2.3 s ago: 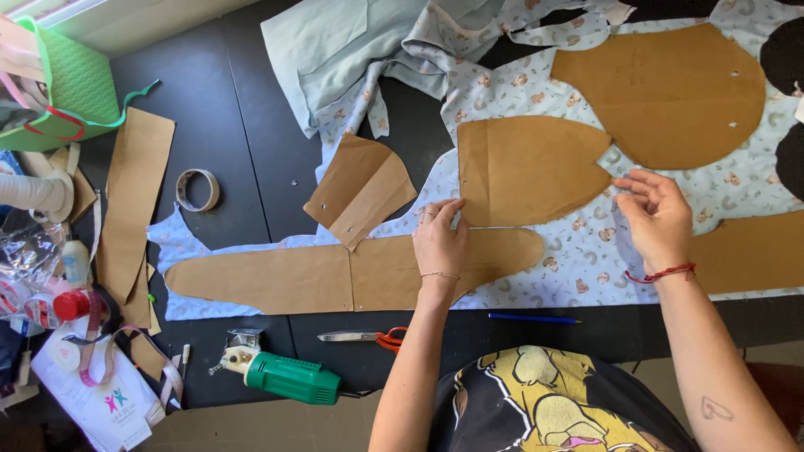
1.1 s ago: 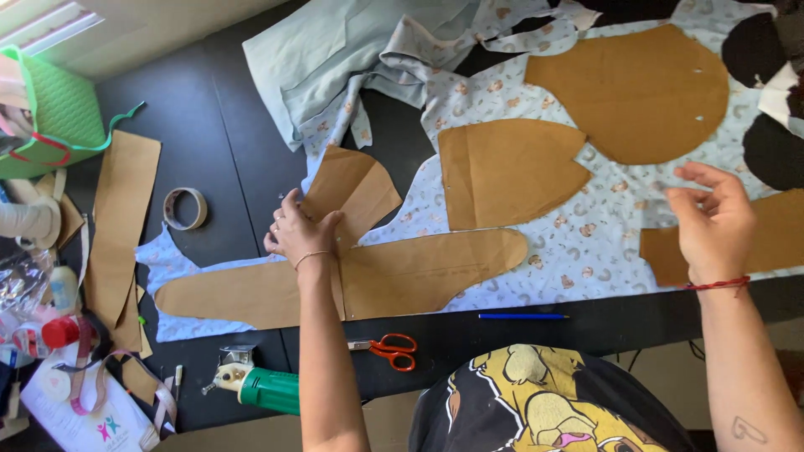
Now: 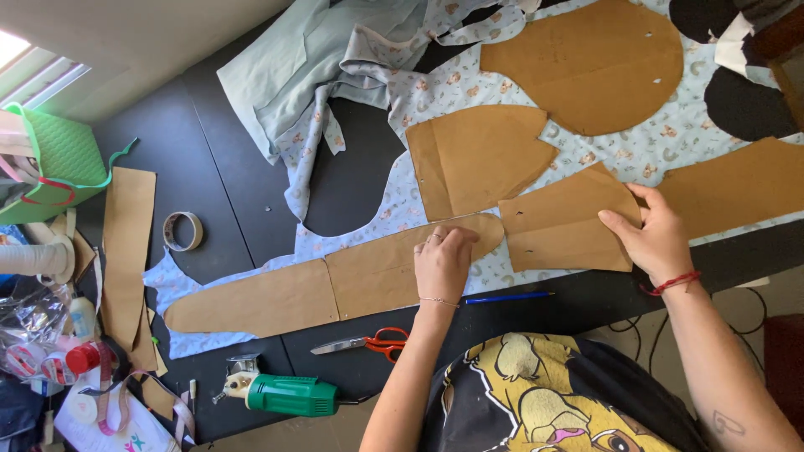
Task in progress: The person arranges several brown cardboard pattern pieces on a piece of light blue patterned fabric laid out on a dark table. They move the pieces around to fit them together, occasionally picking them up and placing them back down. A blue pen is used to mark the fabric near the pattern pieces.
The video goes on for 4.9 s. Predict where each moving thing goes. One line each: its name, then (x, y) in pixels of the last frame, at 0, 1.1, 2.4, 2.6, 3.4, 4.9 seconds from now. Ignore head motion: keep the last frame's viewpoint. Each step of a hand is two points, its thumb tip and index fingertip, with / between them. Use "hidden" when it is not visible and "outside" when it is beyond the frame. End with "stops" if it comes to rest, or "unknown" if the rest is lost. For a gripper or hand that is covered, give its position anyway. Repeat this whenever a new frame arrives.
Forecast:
small flared cardboard pattern piece: (568, 223) (562, 218) (560, 216) (560, 216) (575, 218) (644, 213)
long angular cardboard pattern piece: (741, 188) (741, 188) (723, 197) (710, 198) (741, 195) outside
left hand: (468, 239)/(473, 237) (475, 249)/(474, 217) (510, 239)/(507, 221) (580, 240)/(586, 219) (664, 246)/(654, 227) (710, 244)/(742, 191)
right hand: (606, 214)/(627, 188) (634, 202)/(634, 185) outside outside outside outside

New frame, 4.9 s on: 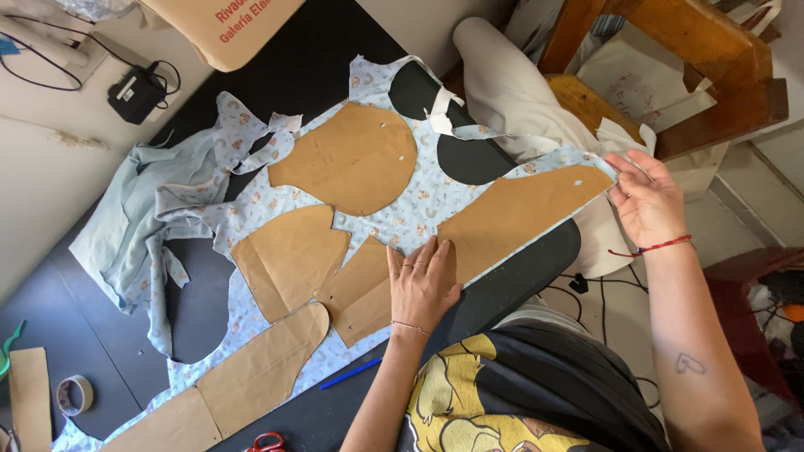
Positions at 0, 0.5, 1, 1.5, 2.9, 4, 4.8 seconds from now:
left hand: (453, 286)/(444, 242) (461, 279)/(449, 247) (469, 276)/(449, 243) (469, 275)/(449, 243) (337, 361)/(329, 348) stops
right hand: (620, 176)/(626, 154) (621, 177)/(628, 154) (620, 177)/(630, 151) (620, 176)/(631, 150) (384, 249)/(381, 244) stops

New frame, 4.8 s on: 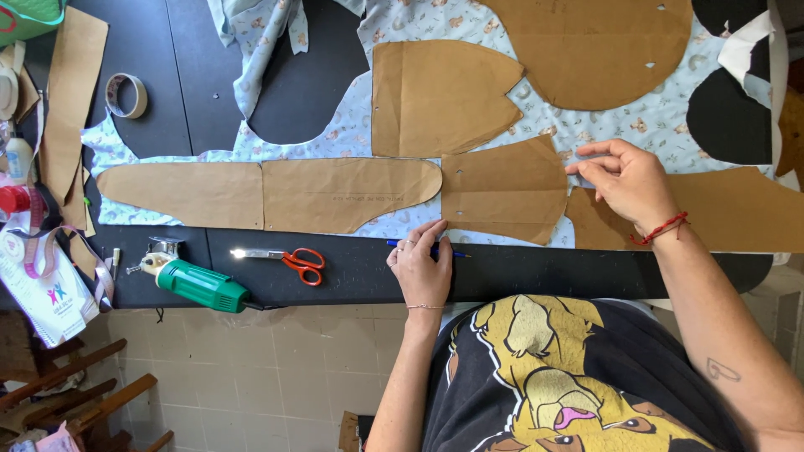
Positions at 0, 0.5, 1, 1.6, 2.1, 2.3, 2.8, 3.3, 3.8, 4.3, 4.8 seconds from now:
small flared cardboard pattern piece: (505, 191) (505, 190) (505, 190) (505, 190) (505, 190) (505, 190) (505, 190) (505, 190) (509, 189) (531, 185) (512, 199)
blue pen: (430, 249) (430, 249) (430, 249) (430, 249) (430, 249) (430, 249) (432, 250) (466, 248) (581, 176) (477, 157) (540, 131)
left hand: (442, 239)/(446, 225) (443, 240)/(445, 225) (443, 240)/(445, 225) (443, 239)/(446, 224) (443, 239)/(445, 223) (442, 239)/(445, 224) (422, 247)/(420, 242) (458, 255)/(446, 244) (479, 208)/(481, 180) (469, 212)/(478, 185) (376, 154)/(380, 136)
right hand: (580, 165)/(577, 159) (576, 168)/(573, 160) (577, 168)/(574, 159) (578, 166)/(574, 159) (578, 166)/(575, 158) (578, 167)/(575, 159) (585, 165)/(580, 156) (473, 260)/(472, 236) (535, 149)/(537, 143) (446, 143)/(433, 139) (504, 124)/(506, 113)

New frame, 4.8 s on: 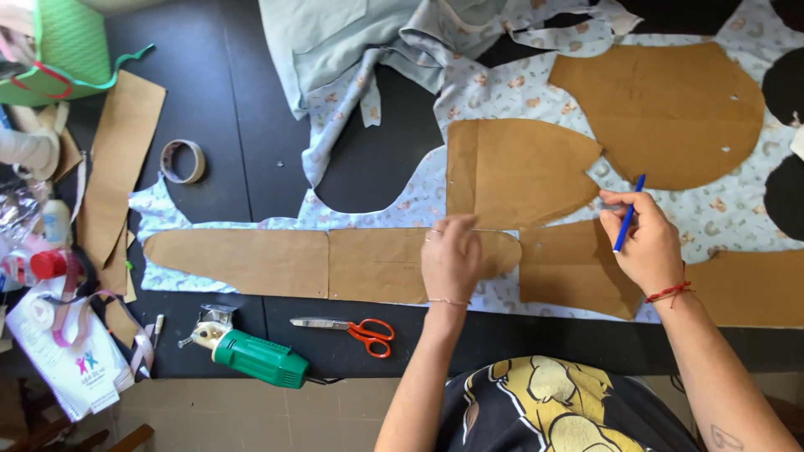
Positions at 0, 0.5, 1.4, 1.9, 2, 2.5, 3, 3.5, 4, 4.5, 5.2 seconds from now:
blue pen: (629, 213) (622, 207) (625, 198) (696, 190) (730, 189) (789, 198) (752, 196) (735, 196) (733, 198) (732, 198) (681, 169)
left hand: (472, 239)/(476, 222) (452, 223)/(448, 194) (462, 218)/(450, 188) (462, 222)/(451, 191) (458, 221)/(453, 192) (455, 222)/(454, 194) (455, 222)/(455, 194) (455, 223)/(455, 194) (453, 222)/(455, 195) (453, 221)/(456, 194) (451, 196)/(439, 184)
right hand: (608, 214)/(610, 204) (599, 210)/(600, 194) (595, 197)/(610, 181) (667, 192)/(678, 176) (700, 190)/(708, 175) (756, 189)/(768, 180) (724, 199)/(730, 182) (707, 202)/(712, 184) (705, 202)/(711, 184) (703, 202)/(710, 185) (656, 194)/(665, 170)

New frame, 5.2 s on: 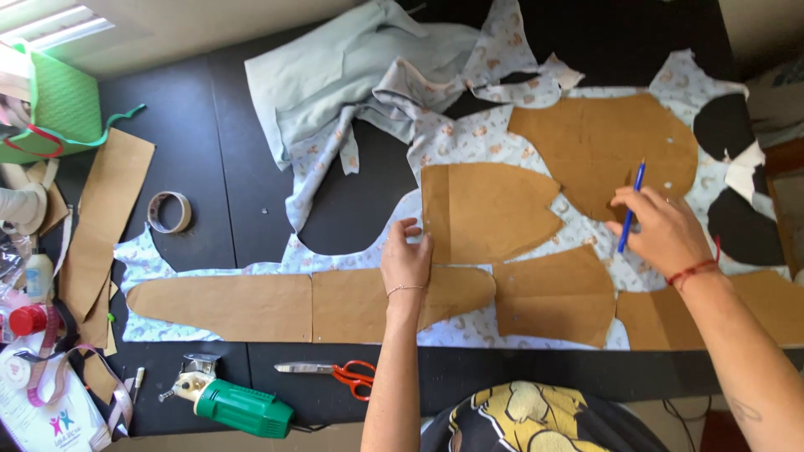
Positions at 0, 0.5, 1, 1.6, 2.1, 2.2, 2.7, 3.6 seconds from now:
notched cardboard pattern piece: (487, 212) (488, 176) (485, 172) (482, 173) stops
large rounded cardboard pattern piece: (612, 153) (656, 176) (702, 201) (614, 195) (614, 195) (614, 195) (618, 196) (620, 200)
blue pen: (632, 206) (706, 203) (798, 200) (690, 102) (757, 230) (755, 223) (753, 213) (749, 205)
left hand: (428, 237)/(417, 226) (428, 198)/(422, 196) (423, 190)/(418, 187) (421, 190)/(419, 189) (424, 198)/(412, 184) (431, 200)/(420, 196) (524, 244)/(529, 224) (541, 233)/(538, 223)

